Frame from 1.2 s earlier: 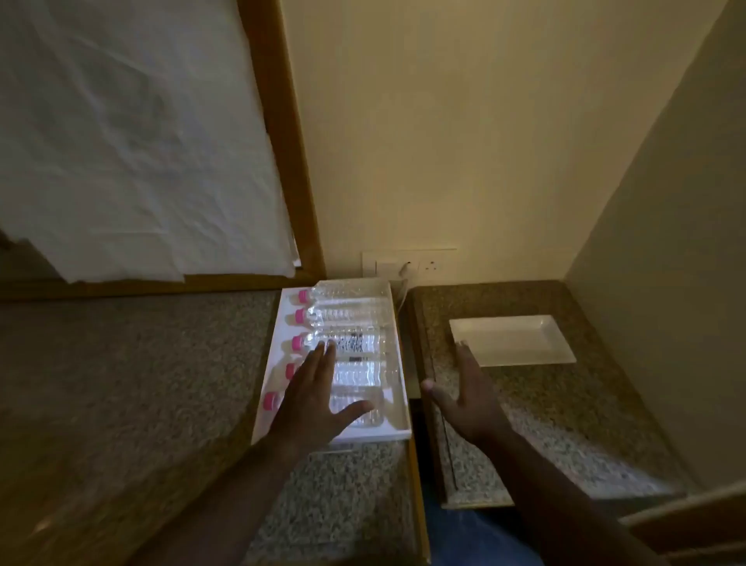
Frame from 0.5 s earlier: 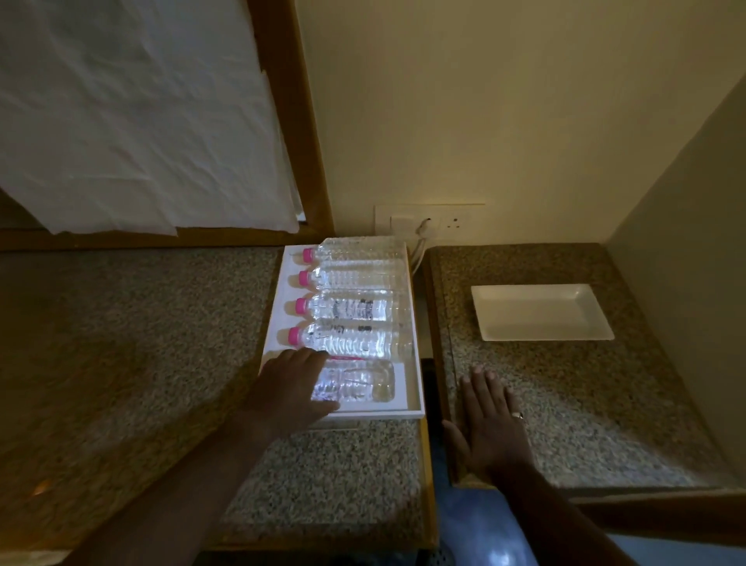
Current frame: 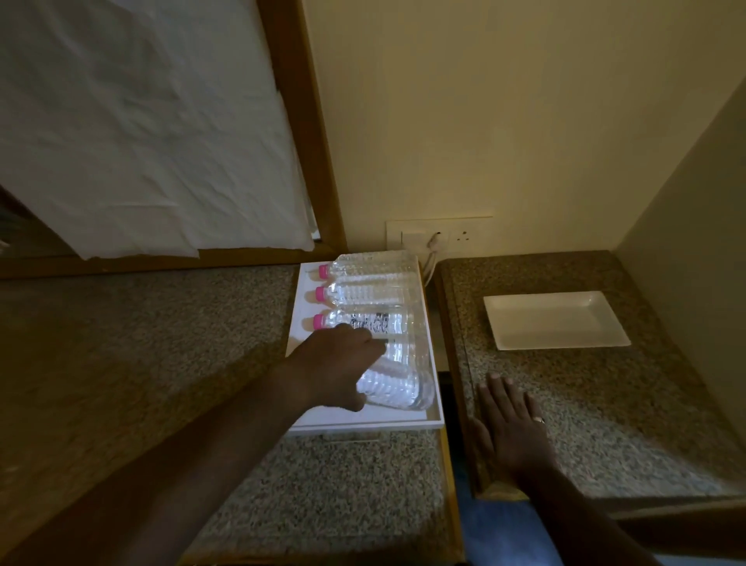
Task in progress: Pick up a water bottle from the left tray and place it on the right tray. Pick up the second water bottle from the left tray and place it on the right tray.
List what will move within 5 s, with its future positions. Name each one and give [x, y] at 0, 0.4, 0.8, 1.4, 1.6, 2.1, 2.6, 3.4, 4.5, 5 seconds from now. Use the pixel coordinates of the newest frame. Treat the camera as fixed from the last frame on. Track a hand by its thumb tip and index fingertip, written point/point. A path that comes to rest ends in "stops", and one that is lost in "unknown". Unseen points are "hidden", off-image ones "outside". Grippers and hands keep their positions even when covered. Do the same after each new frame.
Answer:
clear water bottle with pink cap: [375, 380] [398, 379] [394, 362] [548, 283] [597, 262] [622, 279] stops
clear water bottle with pink cap: [387, 349] [387, 349] [387, 349] [387, 349] [387, 349] [387, 349] [387, 349] [387, 349] [383, 348] [429, 330]
left hand: [363, 401]/[377, 352] [407, 369]/[378, 299] [419, 345]/[361, 313] [581, 286]/[545, 247] [625, 263]/[591, 228] [643, 288]/[611, 254] [646, 291]/[610, 253] [548, 325]/[514, 281] [369, 372]/[357, 323] [439, 333]/[423, 291]
right hand: [475, 413]/[484, 393] [479, 412]/[485, 387] [478, 412]/[484, 385] [496, 408]/[499, 385] [495, 409]/[499, 382] [498, 409]/[504, 378] [531, 399]/[538, 372] [535, 394]/[549, 362] [520, 408]/[542, 373] [523, 406]/[544, 372]

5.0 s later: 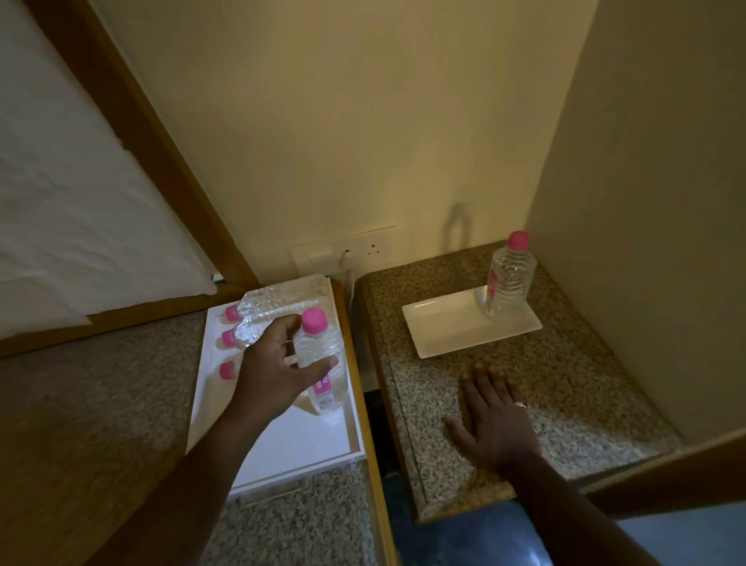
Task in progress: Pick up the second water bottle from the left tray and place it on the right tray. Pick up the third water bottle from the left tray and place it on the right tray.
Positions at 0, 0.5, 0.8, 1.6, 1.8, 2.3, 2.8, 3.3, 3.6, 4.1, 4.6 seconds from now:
clear water bottle with pink cap: [319, 362] [387, 270] [460, 278] [476, 284] [479, 289] stops
clear water bottle with pink cap: [241, 366] [241, 366] [241, 366] [241, 366] [241, 366] [241, 366] [286, 363] [288, 341] [300, 322] [323, 279] [441, 285]
left hand: [332, 362]/[311, 320] [400, 261]/[382, 226] [475, 275]/[462, 249] [497, 287]/[479, 255] [465, 311]/[437, 267] [333, 382]/[311, 333] [276, 396]/[255, 359] [292, 347]/[259, 308] [317, 312]/[287, 295] [344, 262]/[320, 242] [460, 282]/[437, 255]

